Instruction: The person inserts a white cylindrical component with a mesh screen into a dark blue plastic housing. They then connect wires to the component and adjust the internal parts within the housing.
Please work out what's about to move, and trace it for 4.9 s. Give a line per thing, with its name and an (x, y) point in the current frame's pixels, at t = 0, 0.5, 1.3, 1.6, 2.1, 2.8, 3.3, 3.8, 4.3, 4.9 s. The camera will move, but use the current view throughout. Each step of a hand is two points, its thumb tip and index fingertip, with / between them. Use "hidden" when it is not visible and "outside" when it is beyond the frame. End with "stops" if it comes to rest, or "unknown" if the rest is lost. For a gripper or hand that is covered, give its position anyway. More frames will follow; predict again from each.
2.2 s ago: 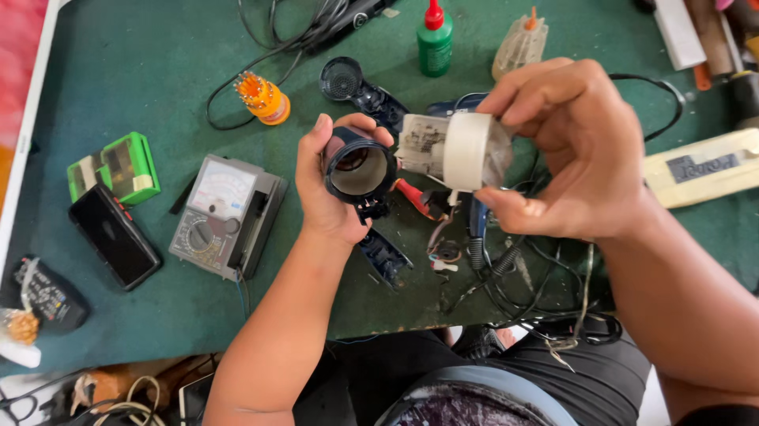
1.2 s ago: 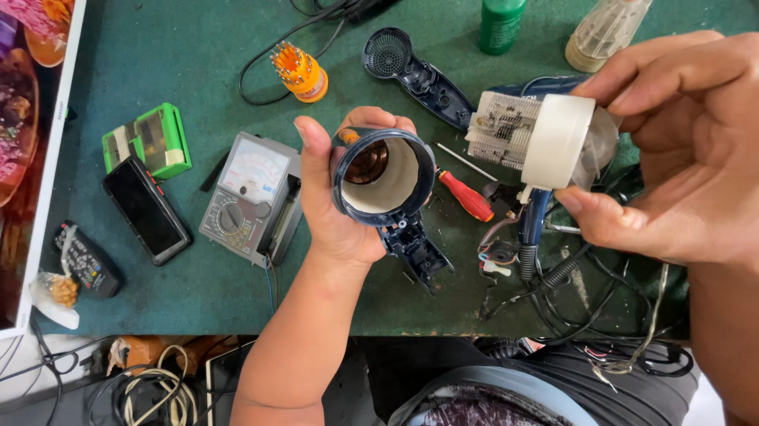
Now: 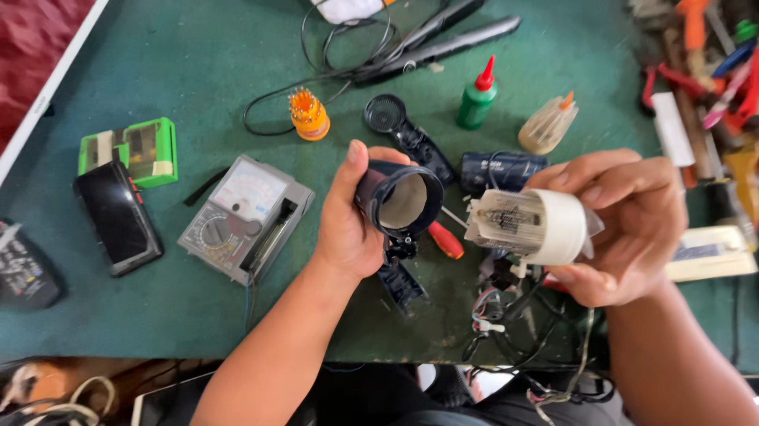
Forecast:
dark blue hair dryer housing: (398, 199) (387, 206) (380, 213) (391, 214) (418, 255) (420, 252) stops
white cylindrical heater and fan assembly with wires: (534, 226) (536, 233) (530, 237) (532, 232) (506, 212) (487, 204) (473, 195) stops
left hand: (358, 146)/(404, 164) (344, 153)/(399, 166) (334, 158)/(397, 171) (356, 163)/(402, 170) (440, 219)/(459, 178) (444, 226)/(449, 180) (429, 196)/(441, 175) (432, 193)/(453, 185) stops
right hand: (550, 272)/(601, 199) (558, 270)/(609, 205) (555, 271)/(597, 208) (553, 274)/(600, 204) (535, 252)/(568, 191) (514, 237)/(515, 185) (491, 232)/(499, 165) (487, 226)/(495, 168) (478, 228)/(500, 179) (484, 235)/(502, 178)

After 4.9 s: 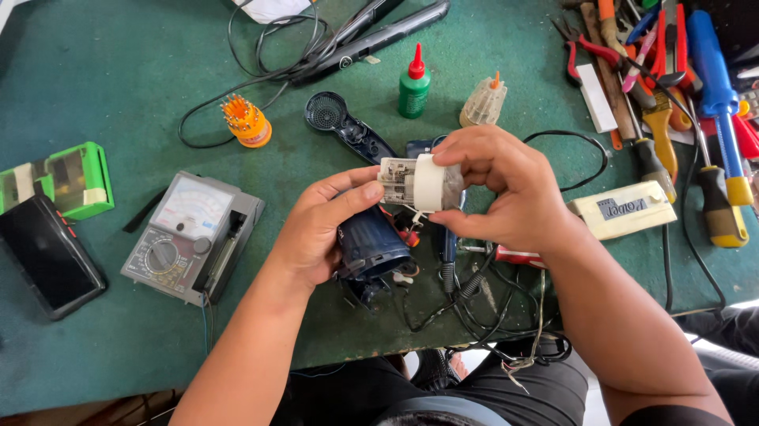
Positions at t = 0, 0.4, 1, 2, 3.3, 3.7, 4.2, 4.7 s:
dark blue hair dryer housing: (371, 243) (369, 240) (360, 217) (330, 195) (330, 214) (326, 213) (303, 205) (307, 205)
white cylindrical heater and fan assembly with wires: (420, 183) (420, 181) (434, 168) (457, 155) (448, 161) stops
left hand: (380, 190)/(397, 174) (379, 188)/(395, 169) (321, 144)/(377, 154) (267, 143)/(326, 160) (253, 166)/(322, 170) (243, 168)/(314, 161) (224, 151)/(304, 156) (223, 153)/(306, 157)
right hand: (433, 220)/(441, 162) (434, 218)/(440, 154) (447, 209)/(460, 142) (465, 203)/(494, 128) (455, 210)/(479, 136) stops

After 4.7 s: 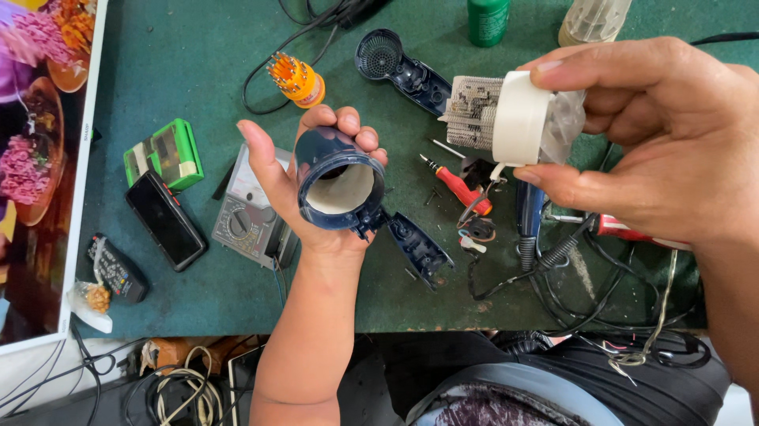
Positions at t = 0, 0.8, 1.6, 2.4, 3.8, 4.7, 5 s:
dark blue hair dryer housing: (339, 180) (345, 160) (338, 156) (370, 155) (394, 160) stops
white cylindrical heater and fan assembly with wires: (512, 118) (510, 119) (509, 121) (487, 149) (465, 177) stops
left hand: (246, 131)/(329, 126) (256, 127)/(332, 120) (252, 129)/(325, 123) (285, 113)/(352, 121) (329, 111)/(393, 123) (332, 112)/(407, 130) (333, 116)/(406, 130)
right hand: (520, 180)/(561, 75) (519, 182)/(551, 79) (519, 189)/(550, 80) (508, 208)/(523, 118) (491, 201)/(474, 166) (489, 210)/(477, 164) (488, 213)/(479, 166)

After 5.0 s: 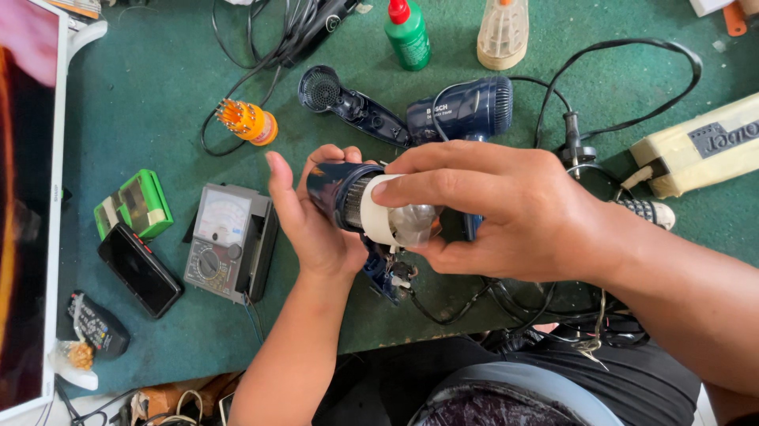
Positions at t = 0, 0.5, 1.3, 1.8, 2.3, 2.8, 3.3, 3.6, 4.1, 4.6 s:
dark blue hair dryer housing: (338, 193) (345, 187) (364, 181) (367, 181) (369, 180) (389, 189) (370, 215) (369, 215) (338, 189) (322, 209)
white cylindrical heater and fan assembly with wires: (385, 208) (393, 197) (391, 190) (395, 184) (396, 182) (412, 184) (408, 208) (401, 211) (351, 157) (335, 182)
left hand: (269, 160)/(339, 163) (288, 156)/(343, 158) (323, 153)/(335, 161) (323, 152)/(336, 161) (329, 151)/(347, 161) (372, 180)/(390, 158) (415, 241)/(404, 152) (415, 238)/(397, 145) (367, 190)/(338, 129) (362, 219)/(311, 149)
right hand: (413, 233)/(389, 195) (422, 218)/(384, 182) (405, 219)/(387, 165) (408, 217)/(390, 156) (407, 211)/(390, 155) (426, 215)/(394, 165) (436, 238)/(403, 177) (424, 241)/(399, 183) (412, 248)/(416, 153) (390, 260)/(378, 197)

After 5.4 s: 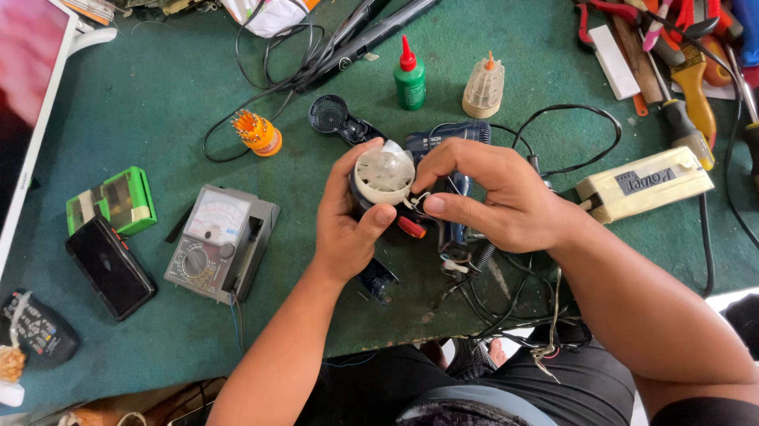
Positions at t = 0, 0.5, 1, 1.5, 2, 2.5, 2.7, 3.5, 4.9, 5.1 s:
dark blue hair dryer housing: (363, 198) (377, 203) (380, 201) (379, 205) (377, 210) (374, 210) (373, 206) (377, 207) (384, 233) (385, 217)
white cylindrical heater and fan assembly with wires: (384, 175) (413, 196) (423, 195) (425, 186) (424, 178) (420, 186) (417, 182) stops
left hand: (388, 207)/(374, 148) (423, 234)/(382, 161) (427, 245)/(389, 165) (430, 226)/(391, 163) (409, 217)/(400, 177) (406, 216)/(397, 179) (402, 212)/(393, 174) (400, 206)/(397, 173) (398, 195)/(402, 174) (402, 204)/(399, 174)
right hand: (429, 201)/(417, 191) (418, 240)/(404, 159) (418, 225)/(423, 166) (432, 210)/(428, 162) (437, 197)/(433, 152) (427, 213)/(419, 160) (428, 217)/(416, 155) (423, 225)/(415, 150) (428, 200)/(411, 149) (428, 206)/(415, 153)

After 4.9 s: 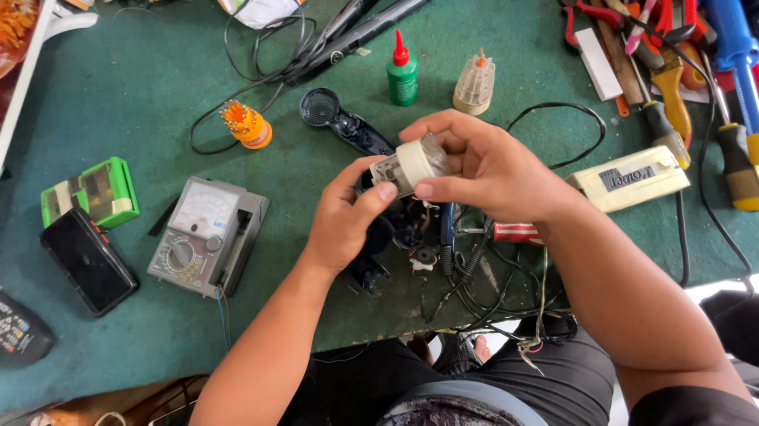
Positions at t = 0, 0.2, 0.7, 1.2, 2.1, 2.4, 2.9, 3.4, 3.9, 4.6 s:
dark blue hair dryer housing: (375, 225) (376, 208) (378, 204) (381, 203) (381, 207) (380, 201) (380, 208) (338, 196) (325, 196) (338, 197)
white cylindrical heater and fan assembly with wires: (409, 167) (412, 169) (434, 170) (423, 188) (417, 200) (412, 192) (385, 179) (349, 169) (346, 184) (350, 181)
left hand: (389, 186)/(393, 166) (393, 195)/(391, 166) (395, 266)/(383, 165) (404, 261)/(393, 166) (419, 261)/(395, 169) (409, 256)/(392, 164) (364, 204)/(387, 152) (353, 207)/(338, 137) (379, 235)/(331, 153) (375, 230)/(334, 153)
right hand: (420, 190)/(404, 140) (420, 196)/(408, 144) (440, 203)/(426, 144) (425, 221)/(409, 171) (418, 233)/(397, 178) (411, 237)/(405, 165) (417, 184)/(420, 120) (403, 196)/(401, 173) (395, 188)/(390, 175) (401, 199)/(404, 175)

